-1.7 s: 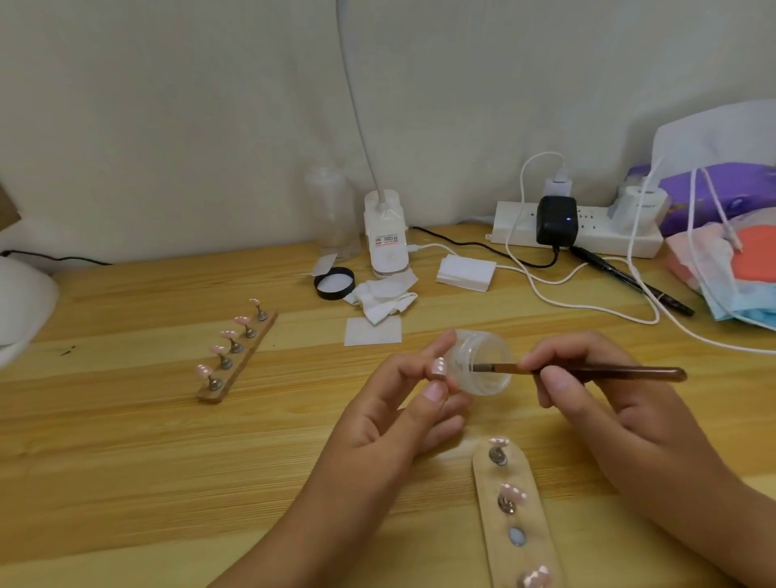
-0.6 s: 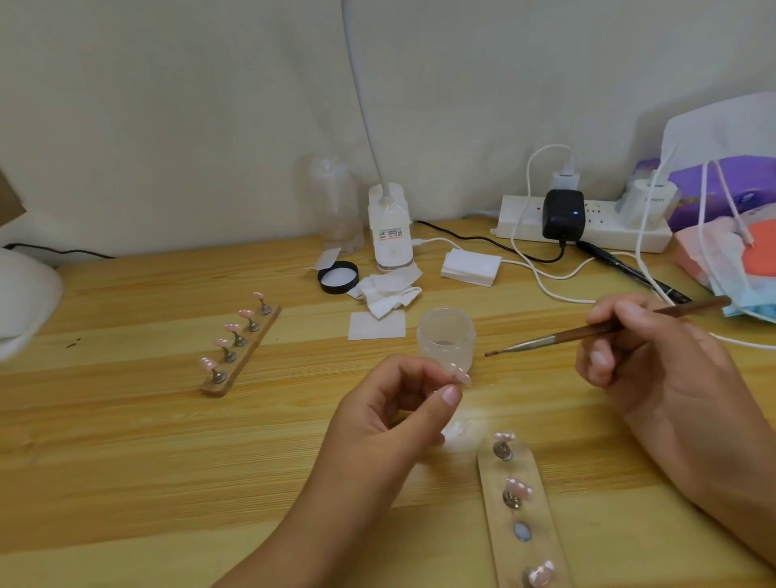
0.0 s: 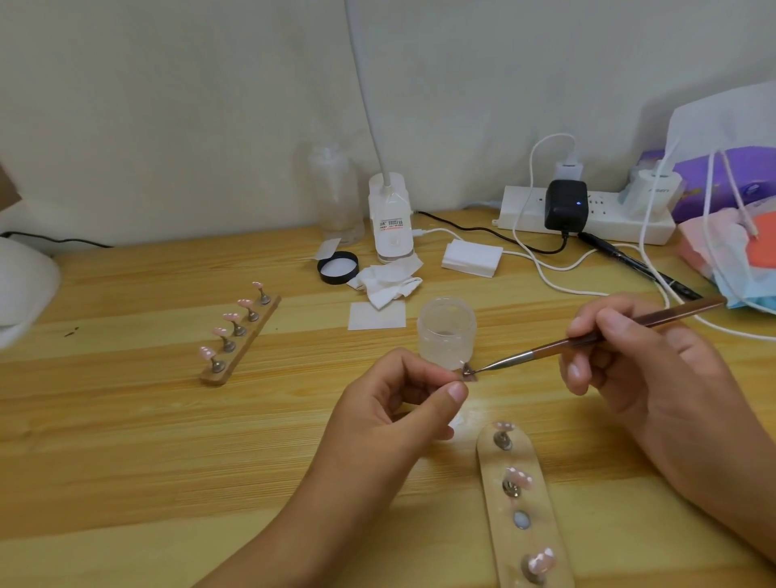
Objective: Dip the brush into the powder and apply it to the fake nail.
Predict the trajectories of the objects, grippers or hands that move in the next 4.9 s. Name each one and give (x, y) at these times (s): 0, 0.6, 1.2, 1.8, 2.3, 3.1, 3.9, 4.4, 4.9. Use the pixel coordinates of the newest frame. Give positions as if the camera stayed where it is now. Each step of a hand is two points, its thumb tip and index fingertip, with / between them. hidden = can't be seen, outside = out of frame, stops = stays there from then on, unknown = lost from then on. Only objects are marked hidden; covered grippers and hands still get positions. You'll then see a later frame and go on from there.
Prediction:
brown-handled nail brush: (599, 336) (608, 322) (604, 332) (607, 328) (625, 321) (610, 343) (613, 325) (608, 355) (617, 321)
pink dotted fake nail on metal peg: (467, 372) (462, 366) (474, 374) (474, 376) (476, 379) (469, 374) (472, 378) (469, 372) (497, 470)
left hand: (462, 393)/(463, 394) (463, 388)/(476, 376) (469, 396)/(474, 388) (469, 397)/(475, 390) (471, 401)/(474, 393) (469, 396)/(467, 392) (469, 399)/(475, 393) (465, 389)/(470, 387) (505, 492)/(494, 489)
right hand: (600, 317)/(577, 342) (633, 291)/(575, 311) (623, 297)/(571, 329) (622, 300)/(577, 328) (646, 286)/(588, 312) (637, 299)/(588, 344) (631, 288)/(581, 317) (614, 307)/(579, 356) (621, 278)/(604, 316)

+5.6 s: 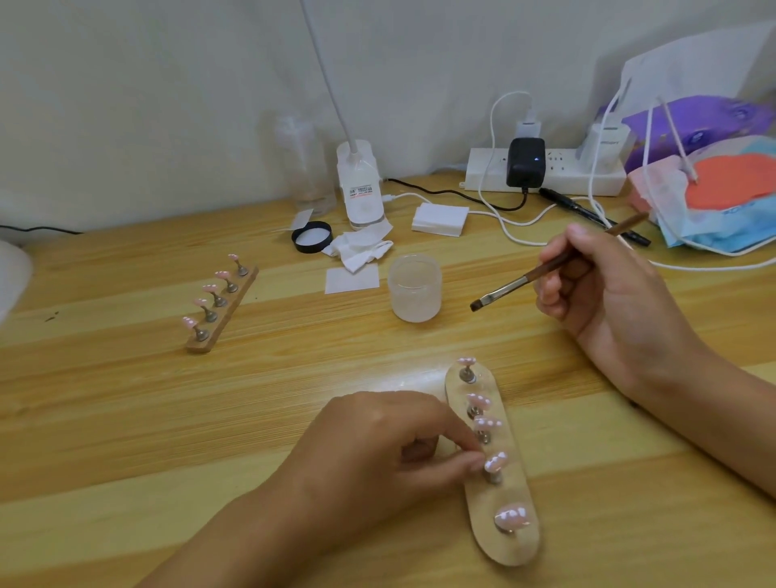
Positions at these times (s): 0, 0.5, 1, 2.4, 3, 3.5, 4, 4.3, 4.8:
brown-handled nail brush: (559, 261) (567, 246) (558, 247) (535, 278) (570, 267) (570, 255) (568, 249) (554, 261) (553, 270)
small frosted jar: (415, 289) (415, 289) (415, 289) (432, 285) (425, 283) (413, 281) stops
pink dotted fake nail on metal peg: (495, 466) (517, 473) (411, 326) (410, 306) (404, 300) (402, 298) (404, 300) (429, 312) (433, 315)
left hand: (486, 459)/(483, 449) (522, 487)/(532, 479) (424, 346)/(455, 340) (412, 307)/(425, 313) (397, 308)/(415, 310) (398, 303)/(414, 307) (399, 306)/(418, 310) (428, 324)/(441, 319) (429, 335)/(435, 329)
right hand: (561, 224)/(545, 256) (577, 212)/(538, 238) (560, 253)/(519, 248) (517, 275)/(491, 289) (571, 261)/(539, 281) (561, 263)/(532, 260) (567, 255)/(539, 259) (571, 250)/(532, 259) (557, 274)/(531, 278)

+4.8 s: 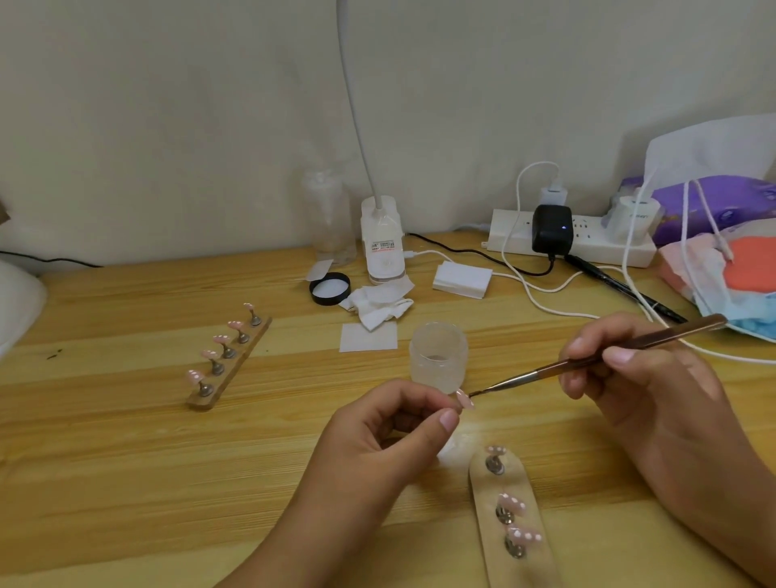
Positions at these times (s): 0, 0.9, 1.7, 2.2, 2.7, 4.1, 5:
brown-handled nail brush: (597, 358) (572, 342) (582, 357) (591, 344) (576, 351) (568, 361) (591, 364)
right hand: (599, 360)/(574, 366) (580, 357)/(562, 337) (592, 363)/(565, 357) (590, 347)/(566, 344) (585, 342)/(556, 350) (569, 356)/(547, 363) (589, 368)/(561, 367)

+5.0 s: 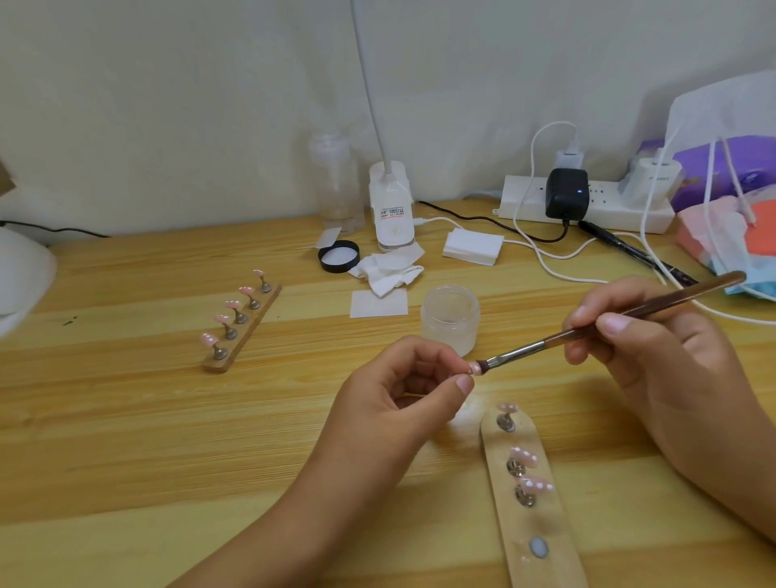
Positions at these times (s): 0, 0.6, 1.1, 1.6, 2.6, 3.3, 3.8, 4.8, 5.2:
brown-handled nail brush: (609, 321) (607, 325) (609, 322) (606, 306) (597, 309) (609, 311) (601, 323) (616, 300) (617, 297)
pink dotted fake nail on metal peg: (474, 369) (466, 364) (470, 365) (473, 361) (477, 359) (464, 351) (466, 356) (550, 554) (549, 553)
left hand: (472, 383)/(476, 379) (472, 379)/(477, 375) (471, 380)/(473, 374) (468, 376)/(474, 368) (471, 376)/(484, 370) (468, 372)/(470, 369) (469, 376)/(471, 374) (542, 544)/(520, 539) outside
right hand: (606, 326)/(578, 325) (603, 326)/(575, 324) (602, 321)/(585, 324) (608, 300)/(587, 312) (604, 296)/(580, 308) (608, 309)/(585, 311) (604, 319)/(571, 319) (605, 292)/(582, 296) (607, 290)/(580, 292)

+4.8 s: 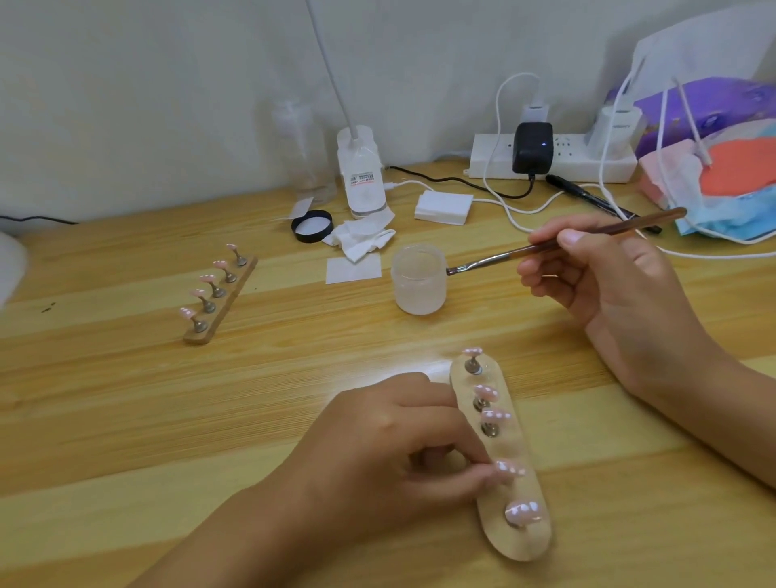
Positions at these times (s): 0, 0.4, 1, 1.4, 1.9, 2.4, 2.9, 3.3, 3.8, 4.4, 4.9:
brown-handled nail brush: (566, 241) (568, 239) (577, 236) (571, 245) (542, 288) (574, 236) (570, 230) (561, 240) (555, 253) (562, 257) (552, 248)
small frosted jar: (418, 279) (418, 279) (418, 279) (418, 275) (458, 289) (429, 275) (422, 275) stops
wide pink dotted fake nail on metal peg: (523, 513) (524, 511) (403, 269) (379, 260) (429, 286) (412, 279) (408, 277) (420, 301) (434, 305) stops
left hand: (501, 464)/(483, 463) (513, 515)/(518, 502) (421, 313)/(432, 298) (378, 264)/(400, 268) (422, 299)/(435, 311) (407, 292)/(420, 306) (409, 293)/(415, 301) (430, 324)/(446, 304) (437, 326)/(444, 317) (425, 322)/(441, 311) (424, 318)/(446, 307)
right hand: (559, 235)/(534, 239) (561, 234)/(533, 236) (553, 238)/(534, 235) (545, 254)/(525, 244) (509, 292)/(483, 298) (558, 226)/(534, 240) (567, 216)/(530, 226) (569, 227)/(539, 239) (554, 247)/(533, 253) (554, 247)/(539, 264) (556, 225)/(528, 245)

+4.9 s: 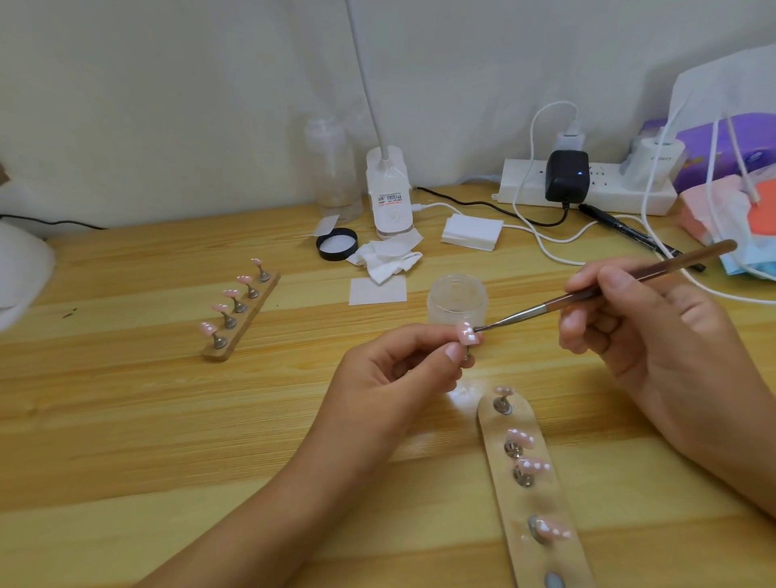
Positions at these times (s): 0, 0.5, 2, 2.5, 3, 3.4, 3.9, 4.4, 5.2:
brown-handled nail brush: (604, 289) (613, 294) (623, 281) (635, 287) (608, 291) (601, 298) stops
wide pink dotted fake nail on metal peg: (467, 336) (459, 331) (457, 331) (456, 330) (479, 349) (478, 351) (481, 349) (484, 356) (491, 366)
left hand: (459, 354)/(481, 341) (464, 358)/(468, 346) (463, 357)/(472, 344) (458, 350)/(471, 339) (474, 361)/(486, 354) (471, 362)/(487, 354) (470, 364)/(482, 358) (474, 365)/(485, 364) (481, 374)/(491, 371)
right hand: (610, 264)/(576, 283) (607, 280)/(586, 296) (596, 285)/(565, 272) (612, 300)/(583, 295) (603, 283)/(582, 298) (594, 291)/(572, 302) (600, 288)/(579, 298) (602, 287)/(580, 303) (596, 290)/(580, 307)

